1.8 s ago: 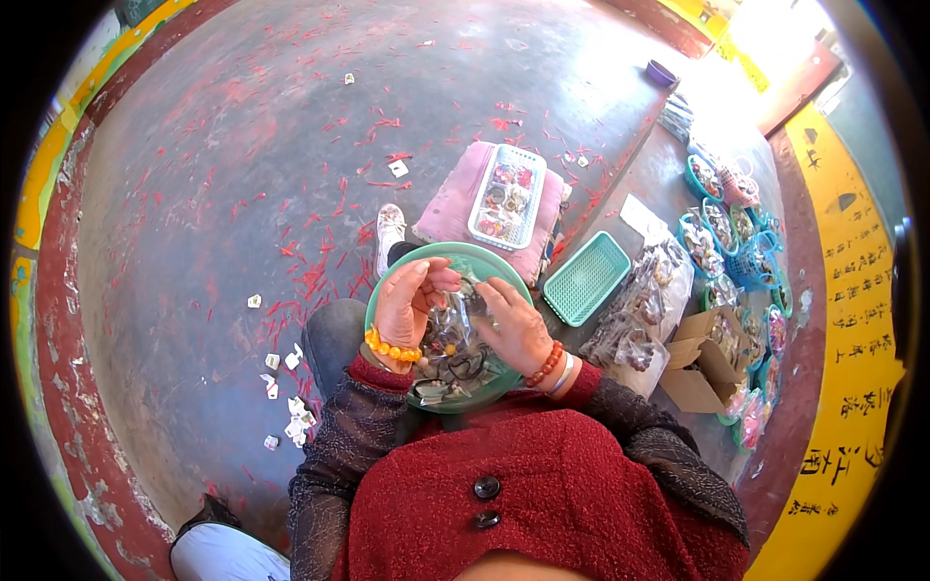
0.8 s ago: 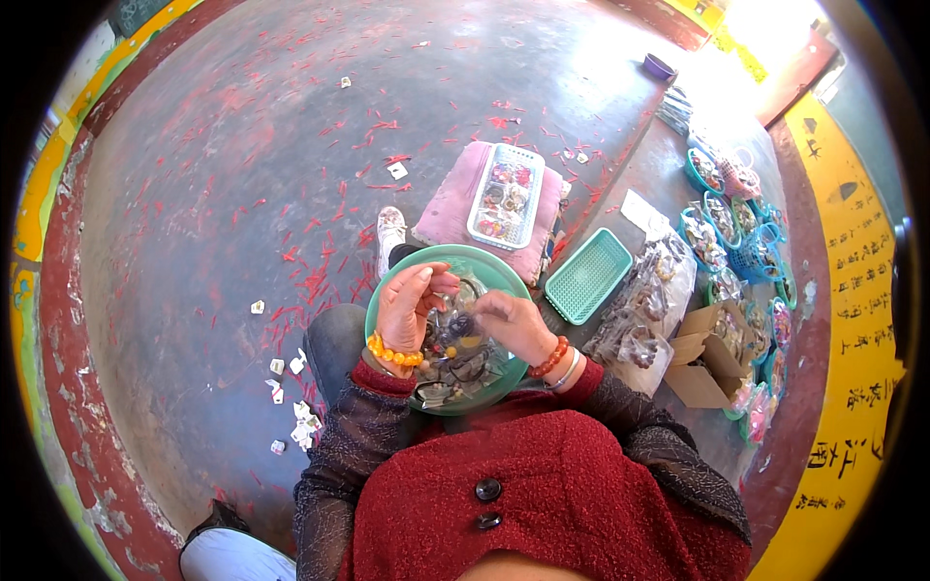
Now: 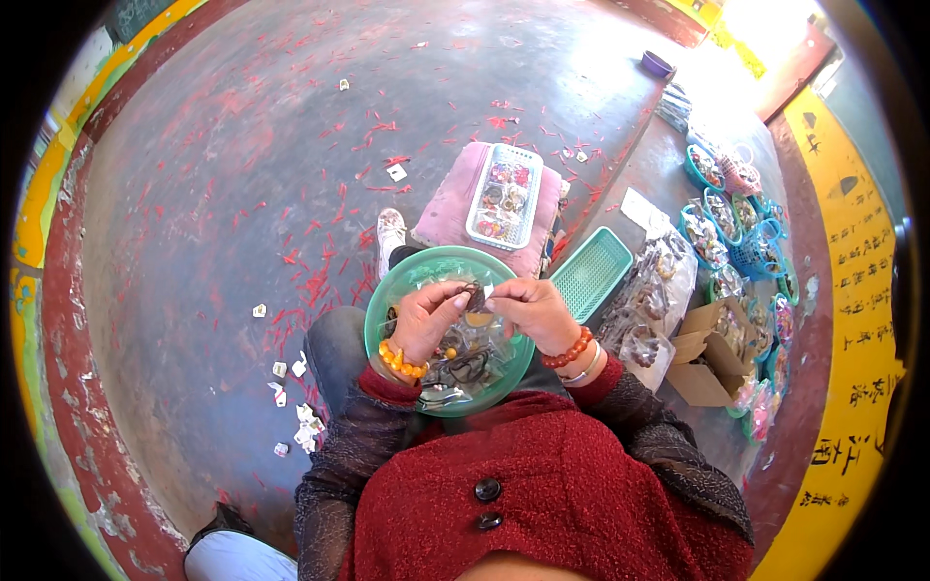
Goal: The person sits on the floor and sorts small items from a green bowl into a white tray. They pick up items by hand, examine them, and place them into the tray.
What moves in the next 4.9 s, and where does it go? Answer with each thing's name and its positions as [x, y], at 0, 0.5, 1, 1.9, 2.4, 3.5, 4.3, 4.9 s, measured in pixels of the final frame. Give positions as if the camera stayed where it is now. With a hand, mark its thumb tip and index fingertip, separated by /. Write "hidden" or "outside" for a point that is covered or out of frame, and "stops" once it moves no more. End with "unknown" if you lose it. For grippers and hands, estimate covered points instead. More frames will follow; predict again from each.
bagged hair tie with brown and yellow discs: [477, 306] [455, 298] [475, 296] [493, 232] stops
bagged black hair tie with dark ornament: hidden hidden hidden hidden hidden hidden [472, 374] [467, 294]
left hand: [462, 294]/[473, 292] [434, 278]/[449, 284] [452, 289]/[464, 285] unknown
right hand: [492, 303]/[488, 305] [475, 319]/[474, 324] [493, 291]/[491, 288] [503, 219]/[501, 218] [498, 227]/[489, 222] [477, 368]/[470, 355] [484, 377]/[480, 364] [472, 310]/[474, 287]

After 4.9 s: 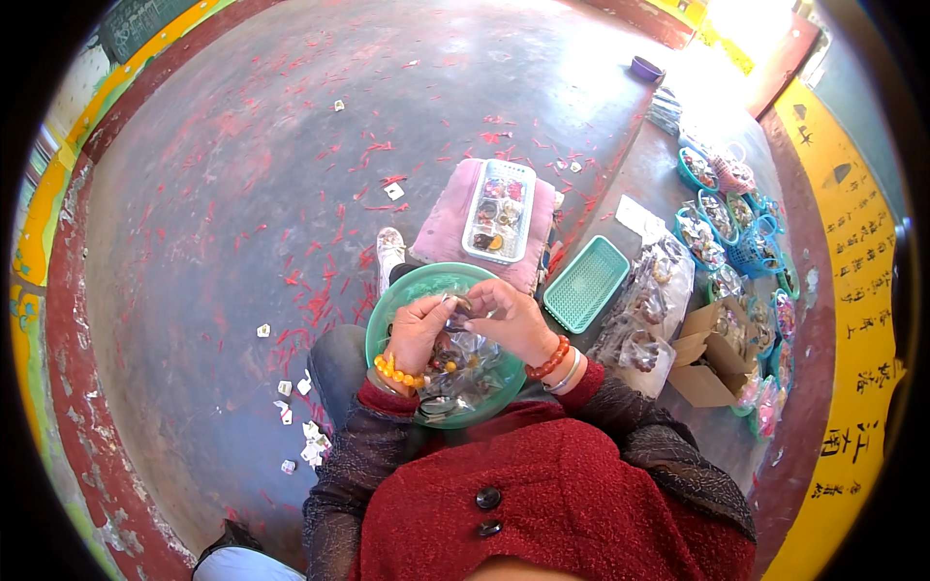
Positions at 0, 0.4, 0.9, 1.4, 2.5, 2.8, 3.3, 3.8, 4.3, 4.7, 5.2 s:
round green plastic bowl: [449, 344] [449, 344] [449, 344] [449, 344] [449, 344] [449, 344] [449, 344] [449, 344] [449, 344] [450, 347] [444, 373]
bagged black hair tie with dark ornament: [464, 308] [455, 313] [455, 311] [474, 298] [504, 241] [501, 243] [494, 240] [488, 241] [499, 243] stops
left hand: [452, 302]/[465, 307] [438, 294]/[455, 302] [429, 291]/[444, 295] [450, 305]/[461, 304] [446, 302]/[460, 303] [448, 303]/[461, 303] [448, 304]/[461, 305] [451, 305]/[463, 306] [424, 294]/[441, 294] [366, 279]/[376, 272] [391, 326]/[389, 314]
right hand: [470, 323]/[470, 301] [483, 317]/[481, 317] [483, 325]/[486, 333] [498, 297]/[490, 295] [513, 244]/[509, 233] [513, 246]/[508, 240] [504, 245]/[492, 237] [496, 249]/[478, 247] [518, 222]/[505, 213] [515, 313]/[509, 286] [504, 326]/[496, 300]

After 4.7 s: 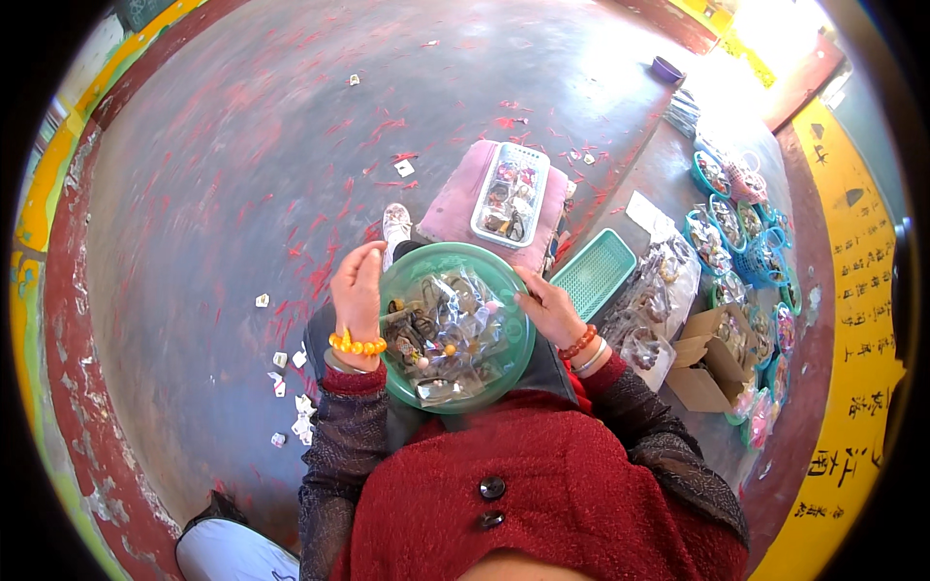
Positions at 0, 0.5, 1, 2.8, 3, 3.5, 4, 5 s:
round green plastic bowl: [452, 327] [443, 352] stops
bagged black hair tie with pale ornament: hidden hidden hidden [483, 294] [476, 287] [466, 272] [525, 202] [497, 214]
left hand: [372, 250]/[382, 244] [393, 300]/[391, 288] [402, 268]/[396, 279] [450, 300]/[466, 301] [441, 290]/[459, 293] [433, 286]/[448, 286] [429, 282]/[444, 283] [414, 280]/[401, 252]
right hand: [520, 297]/[516, 269] [508, 309]/[502, 283] [412, 365]/[414, 354] [492, 266]/[483, 269] [493, 259]/[484, 256] [477, 280]/[474, 280] [534, 208]/[529, 208] [495, 222]/[493, 205]

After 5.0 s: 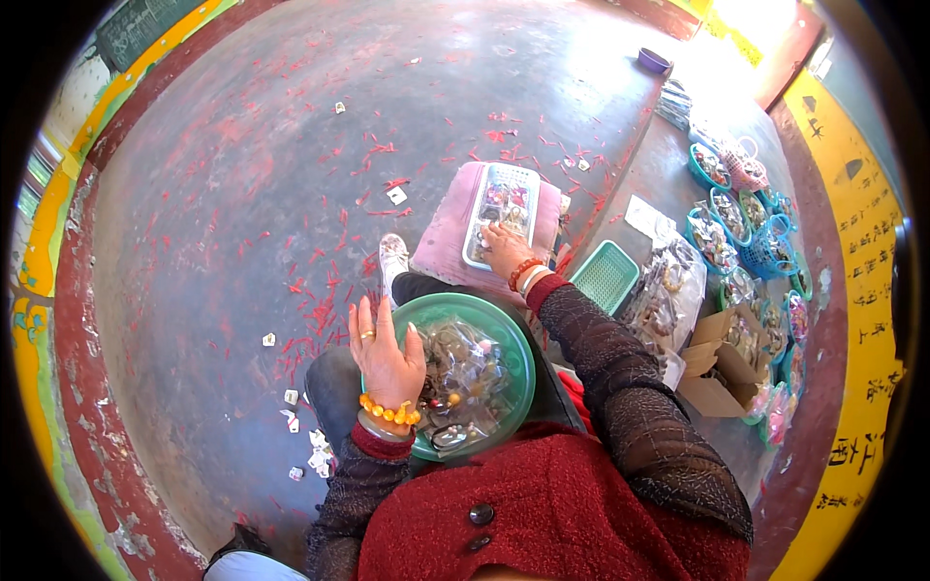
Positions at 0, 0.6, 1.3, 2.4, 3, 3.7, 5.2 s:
small hair tie in clear packet: hidden hidden hidden [447, 358] [441, 343] [483, 292] [489, 240]
left hand: [405, 327]/[389, 300] [395, 351]/[385, 330] [395, 351]/[382, 335] [436, 351]/[448, 347] [429, 345]/[440, 343] [432, 352]/[440, 344] [431, 356]/[445, 351]
right hand: [489, 248]/[485, 231] [485, 245]/[481, 224] [455, 383]/[447, 352] [454, 339]/[447, 340] [459, 341]/[456, 342] [499, 288]/[495, 288] [495, 235]/[489, 234]

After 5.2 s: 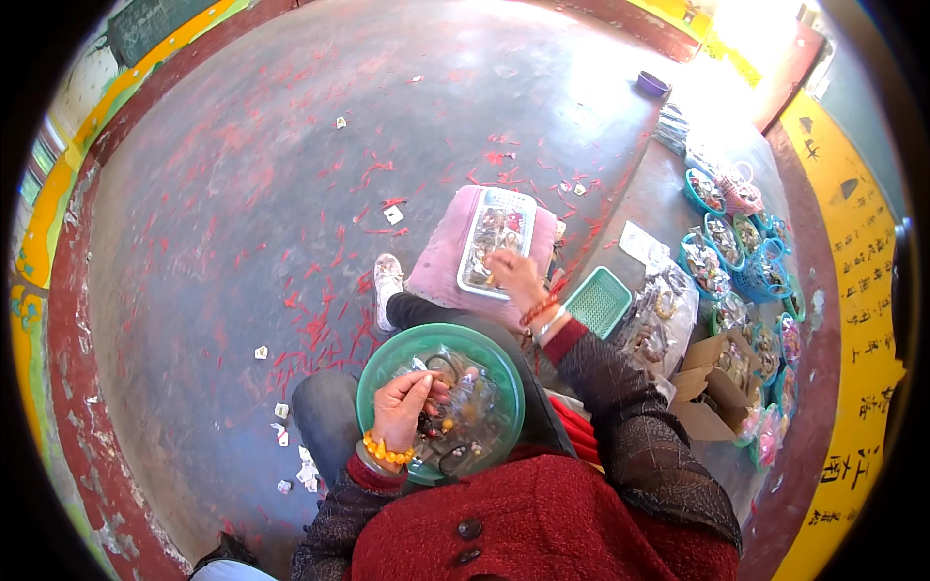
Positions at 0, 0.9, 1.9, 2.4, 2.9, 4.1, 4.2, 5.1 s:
round green plastic bowl: [440, 404] [439, 401] [430, 423] stops
bagged black ring hair tie: hidden [423, 400] [423, 400] [423, 400] [422, 397] [453, 358] [452, 358] [532, 214]
left hand: [425, 380]/[438, 375] [379, 345]/[377, 340] [371, 391]/[369, 392] [380, 360]/[378, 363] [396, 343]/[401, 342] [440, 377]/[448, 377] [438, 378]/[445, 376] [406, 368]/[395, 354]
right hand: [490, 261]/[485, 260] [465, 329]/[455, 323] [439, 369]/[436, 356] [447, 387]/[437, 373] [438, 398]/[427, 375] [474, 336]/[469, 335] [476, 335]/[472, 335] [550, 219]/[547, 219]

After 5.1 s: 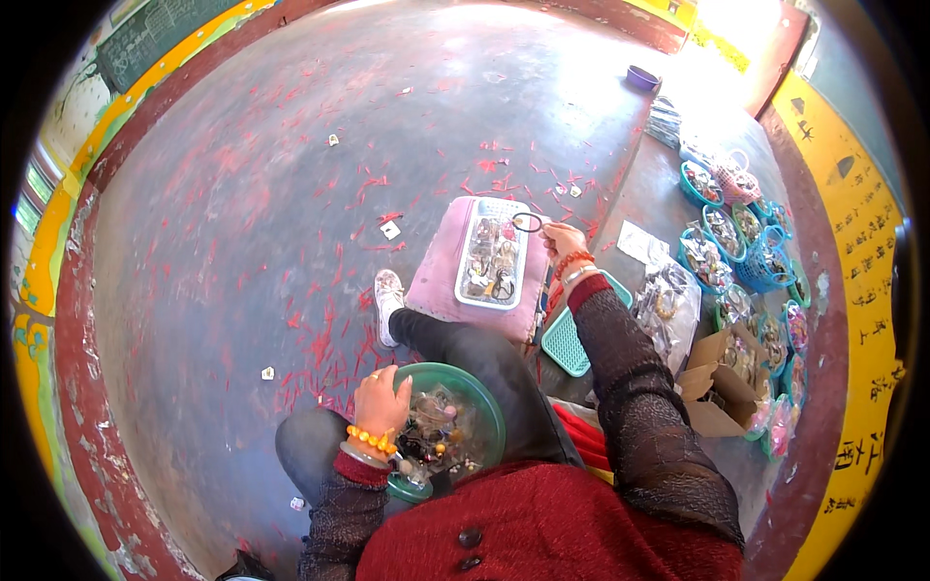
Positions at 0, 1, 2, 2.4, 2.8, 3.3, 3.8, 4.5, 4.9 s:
round green plastic bowl: [434, 430] [437, 427] [437, 425] [437, 423] [444, 428] [446, 426] [445, 433] [446, 421] [453, 442]
bagged black ring hair tie: [526, 222] [506, 215] [509, 215] [503, 221] stops
bagged pink hair tie: hidden hidden hidden hidden [463, 415] [466, 407] [466, 391] [455, 355] [452, 360]
left hand: [408, 384]/[396, 371] [409, 389]/[393, 370] [406, 385]/[392, 365] [399, 378]/[396, 363] [402, 378]/[409, 365] [417, 371]/[420, 356] [417, 388]/[416, 370] [407, 359]/[404, 344] [419, 376]/[414, 358]
right hand: [545, 226]/[542, 226] [527, 206]/[528, 208] [482, 224]/[492, 206] [499, 284]/[492, 273] [468, 409]/[462, 392] [466, 413]/[468, 407] [481, 389]/[474, 397] [467, 356]/[467, 363] [467, 363]/[460, 369]

